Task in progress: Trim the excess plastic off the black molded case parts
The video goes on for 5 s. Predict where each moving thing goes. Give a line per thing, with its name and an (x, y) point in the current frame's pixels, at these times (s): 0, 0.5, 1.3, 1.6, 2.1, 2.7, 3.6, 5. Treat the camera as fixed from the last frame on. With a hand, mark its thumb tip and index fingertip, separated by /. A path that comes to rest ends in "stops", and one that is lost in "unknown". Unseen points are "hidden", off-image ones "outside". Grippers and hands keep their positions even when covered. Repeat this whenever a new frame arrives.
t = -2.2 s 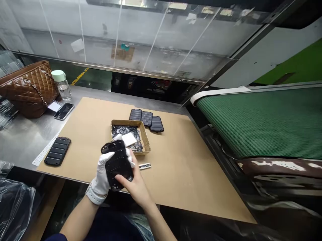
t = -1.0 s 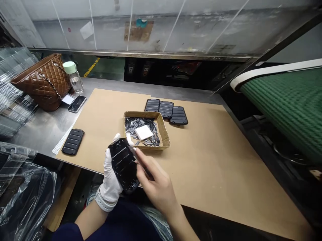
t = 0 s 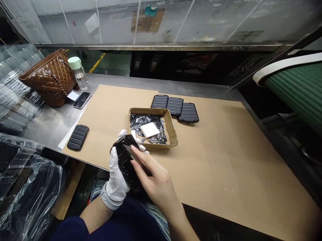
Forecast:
black ribbed plastic case part: (128, 163) (128, 162) (121, 149) (120, 148) (122, 148) (121, 148) (122, 147) (125, 148)
silver utility knife: (137, 159) (133, 155) (153, 153) (147, 158) (145, 153) (136, 158) (126, 165) hidden
left hand: (114, 146)/(123, 134) (116, 147)/(125, 136) (108, 134)/(118, 131) (108, 135)/(115, 134) (109, 135)/(116, 134) (110, 139)/(117, 138) (108, 138)/(116, 137) (114, 138)/(119, 137)
right hand: (135, 162)/(130, 147) (132, 157)/(126, 139) (151, 154)/(148, 146) (146, 163)/(143, 150) (144, 162)/(140, 146) (134, 166)/(133, 149) (128, 172)/(124, 155) unknown

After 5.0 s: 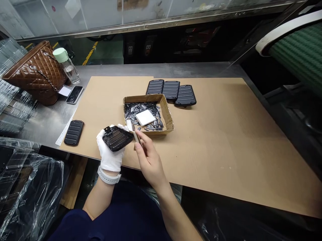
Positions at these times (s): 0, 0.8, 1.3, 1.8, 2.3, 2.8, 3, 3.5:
silver utility knife: hidden (132, 143) (123, 147) (131, 144) (139, 140) (139, 140) (135, 142) (152, 152)
left hand: (107, 130)/(111, 128) (103, 131)/(107, 129) (104, 131)/(111, 128) (107, 131)/(113, 130) (111, 132)/(118, 131) (109, 132)/(117, 131) (102, 128)/(111, 126) (122, 135)/(118, 127)

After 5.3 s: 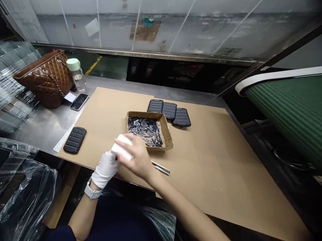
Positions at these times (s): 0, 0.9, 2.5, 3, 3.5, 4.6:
black ribbed plastic case part: hidden (97, 150) (85, 144) stops
black ribbed plastic case part: hidden hidden outside (144, 144) (128, 143) (120, 146)
silver utility knife: (157, 167) (157, 167) (157, 167) (157, 167) (157, 167) (146, 162)
white square sponge pad: (122, 147) (147, 133) stops
right hand: (119, 148)/(116, 137) (151, 133)/(155, 122) outside (147, 166)/(156, 128) (138, 156)/(144, 136) (145, 165)/(143, 152)

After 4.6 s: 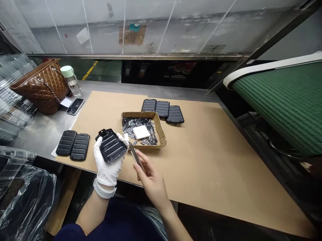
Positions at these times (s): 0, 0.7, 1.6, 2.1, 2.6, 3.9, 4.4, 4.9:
black ribbed plastic case part: (112, 146) (112, 148) (115, 147) (116, 147) (117, 146) (120, 148) (118, 148) (116, 148)
silver utility knife: (137, 159) (134, 156) (125, 156) (121, 156) (125, 158) (138, 150) (131, 154) (129, 152)
right hand: (136, 163)/(135, 151) (130, 160)/(130, 147) (125, 162)/(124, 148) (123, 163)/(120, 148) (124, 162)/(124, 146) (132, 146)/(131, 146) (128, 159)/(128, 149) (127, 157)/(125, 147)

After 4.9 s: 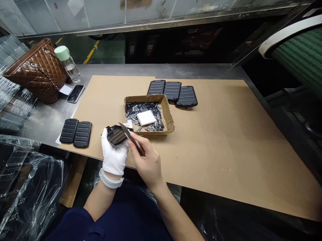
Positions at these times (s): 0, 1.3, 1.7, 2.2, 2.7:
black ribbed plastic case part: (118, 135) (116, 142) (121, 153) (124, 159) (128, 158)
silver utility knife: (132, 139) (144, 146) (136, 153) (137, 154) (144, 155)
left hand: (109, 130)/(115, 125) (88, 124)/(97, 114) (102, 133)/(112, 118) (107, 135)/(118, 119) (110, 135)/(119, 119)
right hand: (129, 144)/(127, 134) (141, 136)/(133, 135) (130, 151)/(123, 136) (131, 151)/(123, 136) (136, 151)/(129, 136)

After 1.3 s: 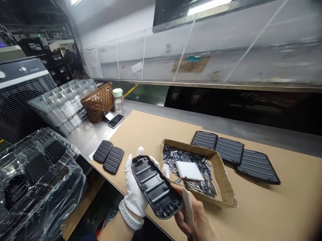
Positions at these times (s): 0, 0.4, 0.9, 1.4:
black ribbed plastic case part: (155, 187) (161, 203) (167, 212) (170, 214)
silver utility knife: (188, 209) (181, 212) (183, 215) (192, 221)
left hand: (131, 155)/(140, 149) (145, 171)/(154, 159) (151, 176)/(164, 165) (154, 177)/(164, 165)
right hand: (187, 194)/(173, 187) (172, 206)/(167, 185) (173, 206)/(168, 185) (180, 209)/(173, 187)

